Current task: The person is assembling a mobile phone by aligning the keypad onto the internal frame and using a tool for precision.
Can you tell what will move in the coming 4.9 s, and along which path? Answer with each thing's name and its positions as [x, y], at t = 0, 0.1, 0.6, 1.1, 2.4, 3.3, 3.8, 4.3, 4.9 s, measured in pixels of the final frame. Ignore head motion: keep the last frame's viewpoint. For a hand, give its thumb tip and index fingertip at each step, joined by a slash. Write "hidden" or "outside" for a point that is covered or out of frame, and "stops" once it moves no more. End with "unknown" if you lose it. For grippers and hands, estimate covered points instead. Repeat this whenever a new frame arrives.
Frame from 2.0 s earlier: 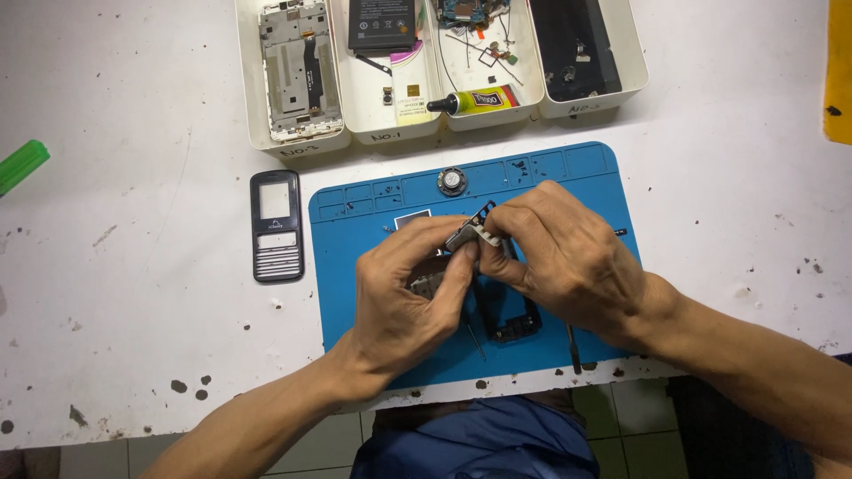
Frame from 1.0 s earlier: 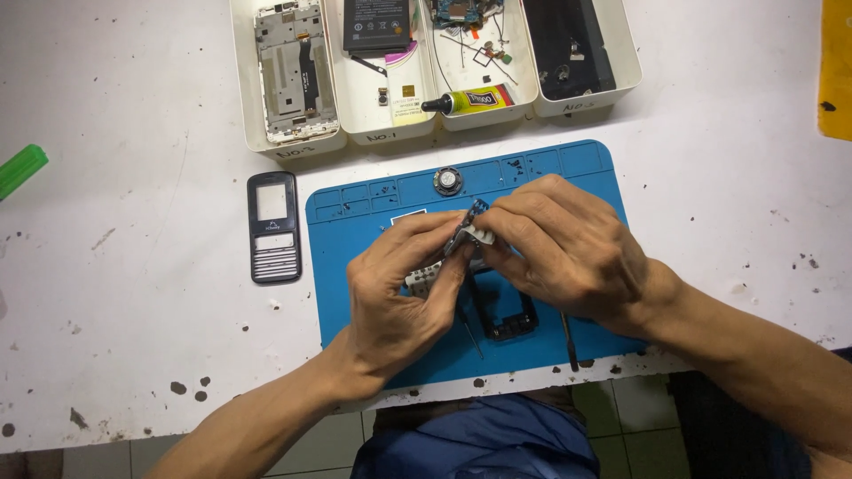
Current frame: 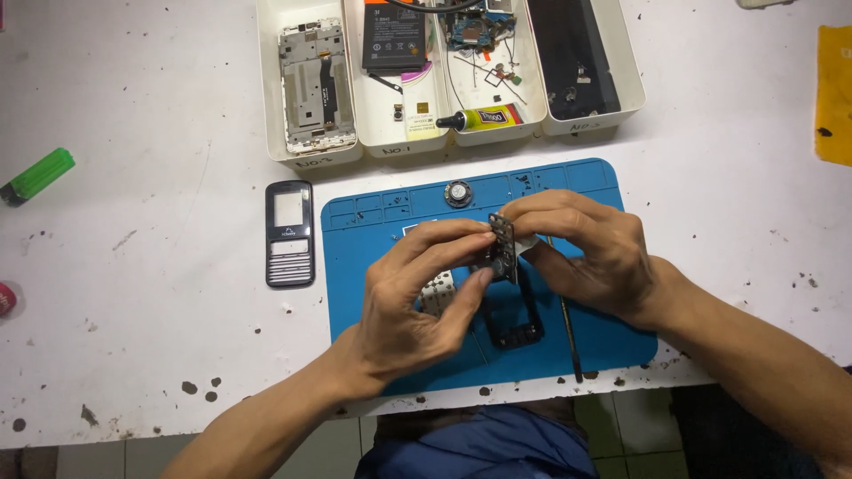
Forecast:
black phone keypad with rubber backing: [503, 249] [500, 251] [502, 256] [495, 260] [486, 229] [483, 226] [473, 227] [468, 235] [476, 240]
left hand: [491, 271]/[490, 238] [489, 263]/[487, 235] [489, 264]/[496, 246] [489, 265]/[495, 251] [487, 259]/[489, 225] [480, 255]/[487, 221] [469, 252]/[479, 226] [471, 247]/[479, 234] [478, 255]/[488, 236]
right hand: [518, 241]/[515, 230] [508, 242]/[509, 230] [512, 256]/[512, 236] [507, 264]/[508, 253] [496, 232]/[500, 221] [493, 234]/[500, 214] [526, 241]/[489, 232] [508, 249]/[489, 251] [504, 244]/[501, 228]

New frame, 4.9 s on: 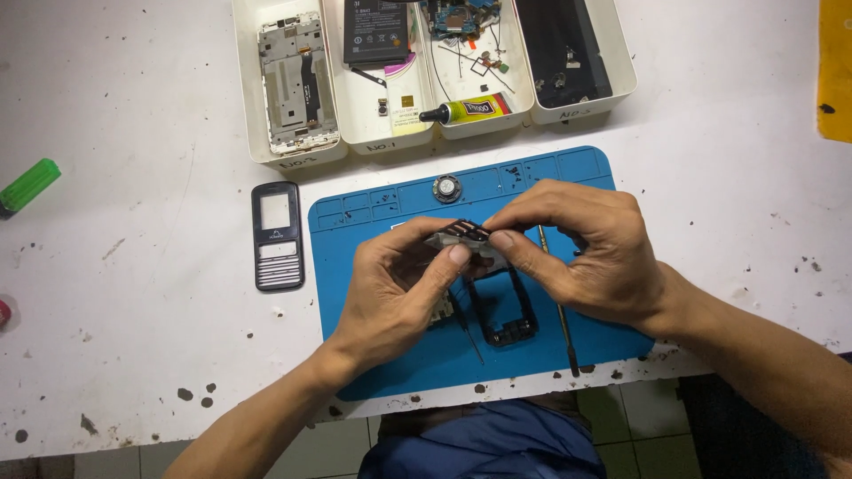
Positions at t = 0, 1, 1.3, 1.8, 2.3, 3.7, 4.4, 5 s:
black phone keypad with rubber backing: [463, 238] [455, 253] [468, 249] [472, 254] [476, 252] [489, 248] [488, 248] [487, 259]
left hand: [466, 254]/[476, 234] [467, 261]/[477, 244] [469, 266]/[467, 223] [468, 266]/[475, 238] [470, 273]/[484, 229] [485, 284]/[477, 246] [486, 286]/[477, 249] [480, 277]/[477, 245]
right hand: [492, 242]/[487, 225] [492, 258]/[488, 245] [501, 261]/[491, 259] [499, 267]/[487, 245] [505, 247]/[493, 229] [503, 267]/[482, 209] [502, 263]/[483, 210] [496, 279]/[475, 214]

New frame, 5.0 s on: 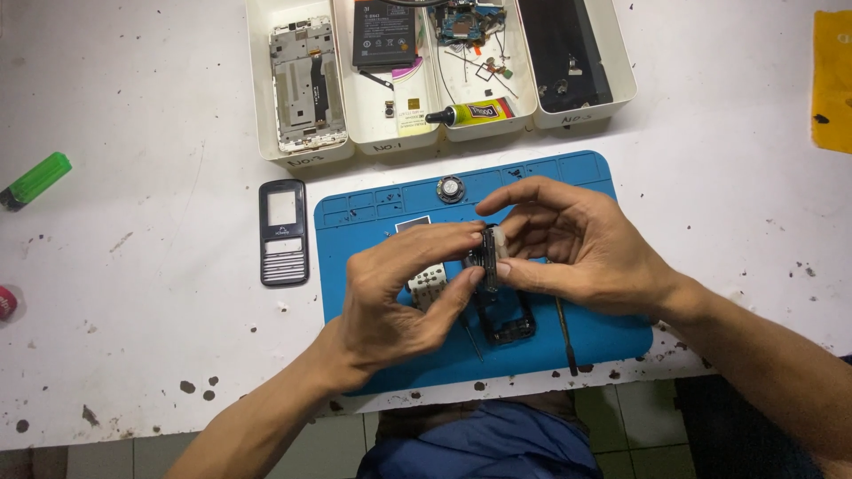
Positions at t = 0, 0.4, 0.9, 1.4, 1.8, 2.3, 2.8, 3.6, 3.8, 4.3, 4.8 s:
black phone keypad with rubber backing: [489, 255] [484, 252] [476, 263] [479, 271] [481, 270] [481, 265] [488, 256] [490, 240] stops
right hand: [497, 275]/[478, 212] [498, 268]/[479, 216] [494, 276]/[477, 251] [498, 278]/[485, 249] [498, 284]/[491, 248] [497, 280]/[488, 242] [490, 270]/[486, 236] [493, 252]/[499, 222] [495, 253]/[498, 226] [495, 256]/[506, 215] [485, 265]/[489, 252]

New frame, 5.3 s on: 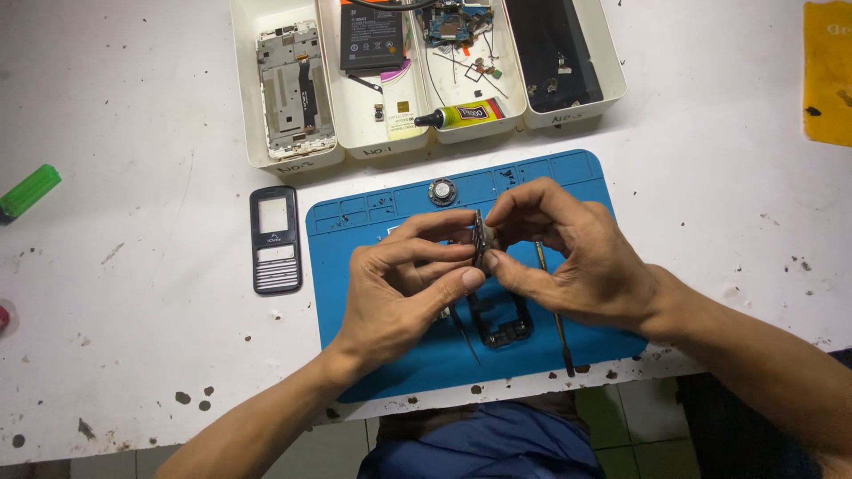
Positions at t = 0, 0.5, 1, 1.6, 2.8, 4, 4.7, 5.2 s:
right hand: [486, 269]/[490, 223] [498, 272]/[499, 209] [484, 265]/[493, 213] [484, 265]/[493, 213] [478, 259]/[477, 239] [481, 255]/[484, 234] [484, 263]/[500, 216] [485, 261]/[498, 216]

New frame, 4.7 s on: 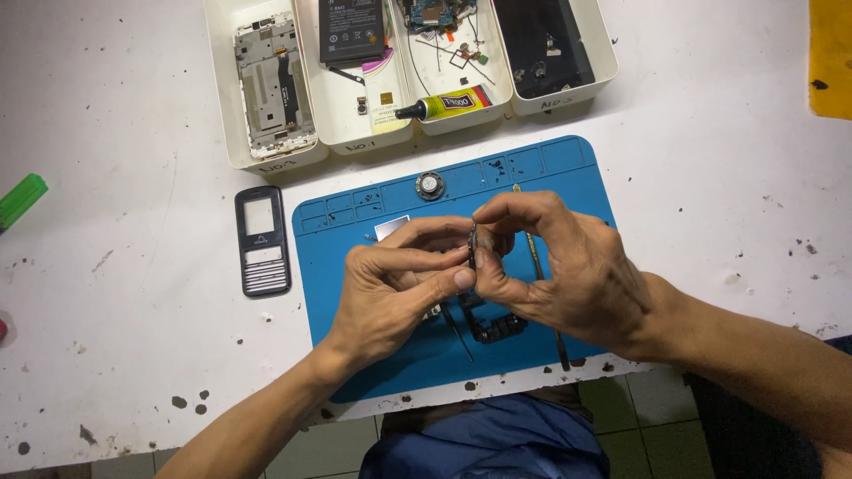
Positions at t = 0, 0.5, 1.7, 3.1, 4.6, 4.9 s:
black phone keypad with rubber backing: [474, 250] [471, 250] [462, 236] [465, 241] [453, 237] [454, 241]
left hand: [470, 279]/[472, 254] [467, 278]/[466, 255] [466, 271]/[461, 250] [458, 272]/[456, 254] [445, 252]/[444, 243] [443, 251]/[441, 244]
right hand: [471, 260]/[484, 211] [472, 258]/[482, 211] [468, 257]/[492, 203] [470, 258]/[480, 205] [464, 262]/[472, 189] [464, 259]/[472, 185]

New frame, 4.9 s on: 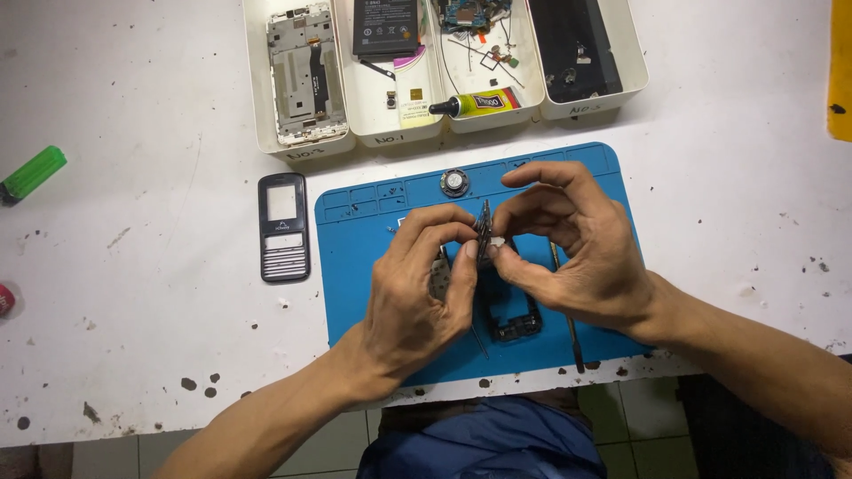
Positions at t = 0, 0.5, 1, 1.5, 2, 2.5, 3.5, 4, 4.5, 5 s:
black phone keypad with rubber backing: [483, 236] [478, 238] [487, 240] [487, 234] [492, 236] [501, 242] [508, 257] stops
left hand: [472, 244]/[471, 238] [466, 236]/[479, 238] [475, 240]/[479, 243] [472, 241]/[471, 234] [482, 247]/[479, 239] [477, 256]/[487, 221] [507, 292]/[503, 243] [503, 291]/[496, 245] stops
right hand: [491, 254]/[507, 181] [489, 255]/[503, 173] [493, 264]/[501, 171] [488, 261]/[507, 174] [497, 258]/[516, 171] [508, 261]/[499, 175] [517, 268]/[496, 191] [523, 273]/[499, 188] [519, 271]/[507, 190] [516, 270]/[512, 183]

